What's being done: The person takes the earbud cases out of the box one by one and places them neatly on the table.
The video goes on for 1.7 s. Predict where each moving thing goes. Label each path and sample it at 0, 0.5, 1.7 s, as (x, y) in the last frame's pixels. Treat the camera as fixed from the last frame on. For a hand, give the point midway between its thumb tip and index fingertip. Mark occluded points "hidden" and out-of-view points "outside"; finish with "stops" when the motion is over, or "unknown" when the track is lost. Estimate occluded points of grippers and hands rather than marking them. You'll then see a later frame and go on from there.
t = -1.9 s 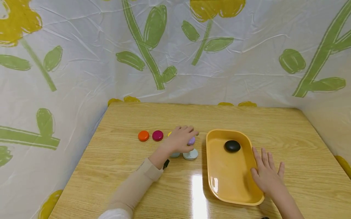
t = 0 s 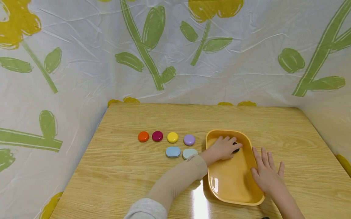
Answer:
black oval earbud case: (232, 147) (227, 141) (158, 142)
left hand: (245, 151) (239, 145) (170, 144)

